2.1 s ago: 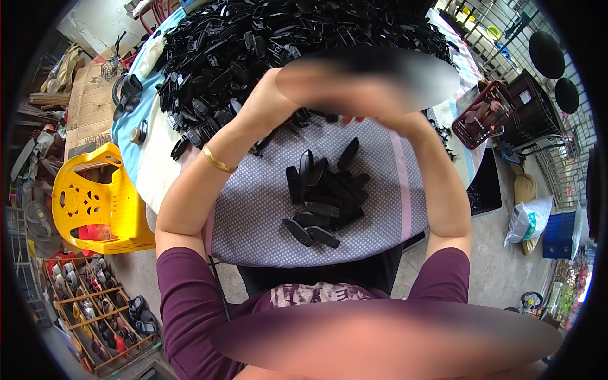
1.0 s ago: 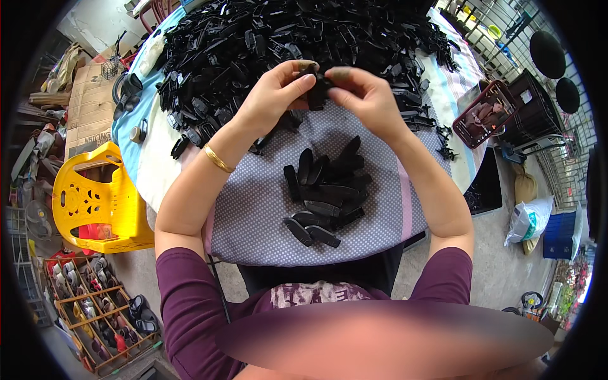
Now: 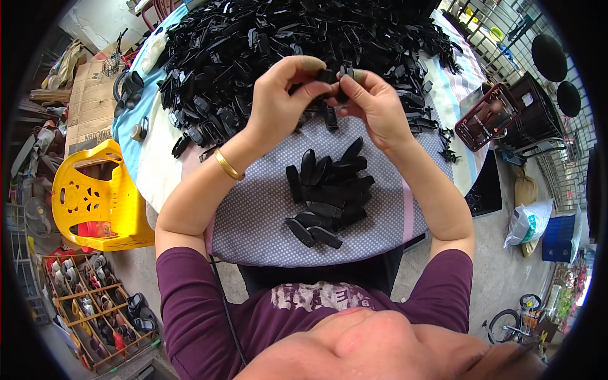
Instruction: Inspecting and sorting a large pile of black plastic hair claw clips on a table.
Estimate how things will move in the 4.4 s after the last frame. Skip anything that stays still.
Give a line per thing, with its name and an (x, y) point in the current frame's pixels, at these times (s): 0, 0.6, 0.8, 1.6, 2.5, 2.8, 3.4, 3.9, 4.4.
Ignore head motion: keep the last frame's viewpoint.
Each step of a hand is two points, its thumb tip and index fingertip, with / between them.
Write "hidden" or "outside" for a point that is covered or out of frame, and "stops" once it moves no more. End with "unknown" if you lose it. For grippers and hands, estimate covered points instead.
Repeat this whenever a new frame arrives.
black plastic hair clip: (330, 80) (334, 84) (335, 86) (330, 98) (328, 99) (330, 105) (347, 166) stops
black plastic hair clip: hidden hidden hidden hidden hidden hidden (331, 124) (334, 116) (319, 100)
left hand: (322, 88)/(319, 70) (321, 83)/(320, 64) (321, 87)/(321, 69) (319, 93)/(332, 77) (333, 112)/(337, 87) (339, 118)/(341, 96) (323, 125)/(339, 116) (330, 126)/(336, 111) (326, 89)/(325, 82)
right hand: (342, 81)/(333, 82) (324, 101)/(339, 86) (325, 100)/(341, 83) (319, 116)/(320, 110) (322, 112)/(313, 99) (322, 120)/(315, 105) (370, 69)/(373, 56) (367, 53)/(365, 41) (350, 77)/(350, 59)

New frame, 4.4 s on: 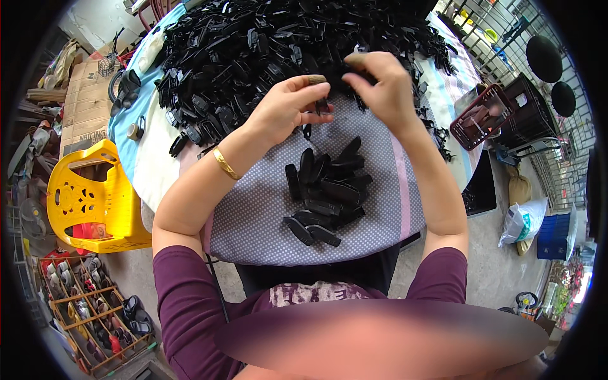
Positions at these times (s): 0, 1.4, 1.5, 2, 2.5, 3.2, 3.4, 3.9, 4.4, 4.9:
black plastic hair clip: (320, 100) hidden hidden (327, 87) (327, 89) (328, 227) stops
black plastic hair clip: hidden hidden hidden hidden hidden hidden (313, 96) (327, 78) (325, 84) (327, 95)
left hand: (327, 89)/(326, 82) (323, 91)/(322, 73) (322, 88)/(322, 69) (318, 79)/(323, 65) (320, 82)/(330, 69) (297, 116)/(308, 109) (311, 105)/(314, 92) (314, 79)/(319, 62) (319, 81)/(325, 66) (323, 92)/(333, 82)
right hand: (351, 78)/(351, 60) (355, 75)/(351, 56) (342, 84)/(342, 65) (328, 96)/(332, 82) (324, 115)/(319, 97) (335, 101)/(340, 94) (338, 91)/(336, 82) (335, 93)/(338, 67) (332, 96)/(334, 75) (334, 114)/(330, 104)

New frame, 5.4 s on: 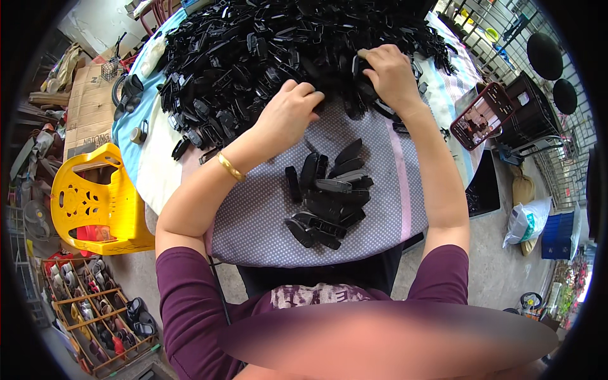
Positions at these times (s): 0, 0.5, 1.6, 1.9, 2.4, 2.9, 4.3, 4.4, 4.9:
black plastic hair clip: hidden (326, 82) (340, 153) (327, 197) stops
black plastic hair clip: hidden hidden hidden hidden (323, 95) (326, 82) (354, 175) stops
black plastic hair clip: hidden hidden hidden hidden hidden hidden (344, 110) (349, 105) (331, 86)
left hand: (318, 118)/(322, 103) (315, 89)/(319, 71) (342, 161)/(364, 137) (325, 127)/(331, 111) (323, 113)/(318, 95) (315, 82)/(318, 64) (332, 123)/(343, 103) (321, 110)/(332, 92) (320, 91)/(322, 81)
right hand: (366, 69)/(361, 54) (338, 88)/(338, 73) (369, 81)/(356, 66) (349, 85)/(349, 63) (344, 77)/(335, 72) (334, 92)/(335, 68) (350, 114)/(356, 105) (354, 112)/(359, 101) (342, 88)/(333, 68)

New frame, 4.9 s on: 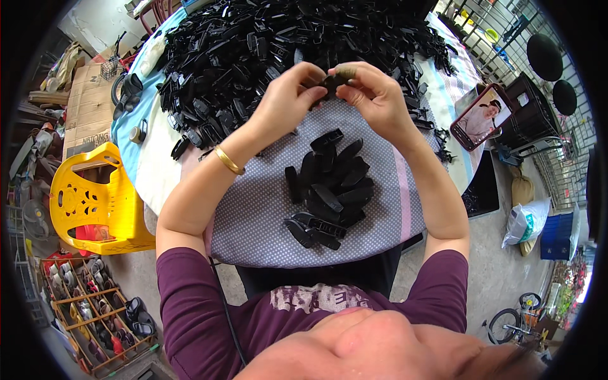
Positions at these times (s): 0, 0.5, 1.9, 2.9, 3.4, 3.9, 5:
black plastic hair clip: (331, 85) (330, 82) (339, 148) (343, 180) (343, 180) hidden hidden
black plastic hair clip: hidden hidden hidden hidden (317, 120) (324, 94) (319, 100)
left hand: (319, 91)/(322, 81) (316, 79)/(325, 67) (346, 158)/(365, 134) (349, 122)/(359, 108) (326, 123)/(325, 117) (313, 94)/(313, 75) (315, 101)/(325, 67)
right hand: (341, 88)/(332, 68) (340, 82)/(327, 77) (376, 74)/(363, 58) (372, 63)/(375, 58) (348, 132)/(360, 116) (335, 105)/(328, 86) (326, 116)/(319, 92)

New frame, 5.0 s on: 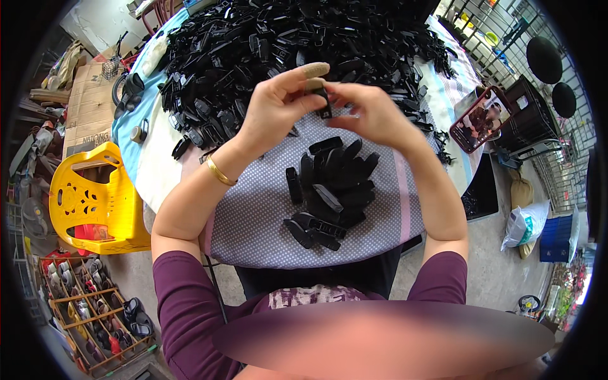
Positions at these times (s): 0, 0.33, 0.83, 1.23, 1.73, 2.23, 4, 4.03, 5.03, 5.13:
black plastic hair clip: (323, 102) (358, 187) (361, 204) (361, 204) (361, 204) (361, 204) hidden hidden hidden hidden
black plastic hair clip: hidden hidden (332, 103) (320, 85) (322, 85) (329, 95) (376, 228) stops
black plastic hair clip: hidden hidden hidden hidden hidden hidden (333, 93) (333, 93) (341, 119) (342, 156)
left hand: (319, 102)/(329, 69) (352, 197)/(384, 174) (319, 108)/(332, 93) (318, 88)/(324, 78) (318, 94)/(318, 71) (316, 90)/(327, 77) (324, 94)/(328, 76) (325, 94)/(328, 76) (344, 131)/(356, 107) (357, 173)/(375, 144)
right hand: (330, 118)/(323, 93) (387, 65)/(391, 58) (370, 65)/(368, 53) (335, 94)/(332, 76) (331, 100)/(332, 85) (321, 112)/(325, 97) (340, 84)/(338, 85) (339, 85)/(338, 86) (376, 83)/(367, 70) (403, 65)/(400, 56)

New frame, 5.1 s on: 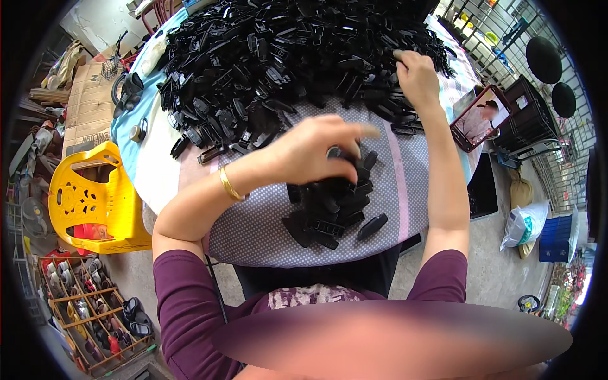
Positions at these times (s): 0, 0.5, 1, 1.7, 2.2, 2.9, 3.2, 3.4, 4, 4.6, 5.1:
black plastic hair clip: hidden hidden (325, 87) (329, 90) (328, 110) (337, 181) stops
black plastic hair clip: hidden hidden hidden hidden hidden hidden (340, 84) (322, 92) (318, 86) (318, 84) (323, 97)
left hand: (352, 172)/(369, 143) (309, 109)/(318, 101) (313, 86)/(323, 72) (313, 84)/(317, 65) (324, 102)/(330, 72) (353, 101)/(346, 80) (335, 86)/(335, 71) (316, 81)/(325, 74) (314, 96)/(321, 74) (314, 89)/(318, 72) (310, 88)/(322, 76)
right hand: (397, 64)/(395, 55) (370, 61)/(366, 51) (335, 82)/(326, 83) (324, 95)/(327, 87) (342, 97)/(333, 88) (385, 58)/(391, 44) (359, 76)/(360, 48) (348, 77)/(346, 63) (344, 76)/(337, 74) (322, 94)/(326, 86) (315, 116)/(319, 110)

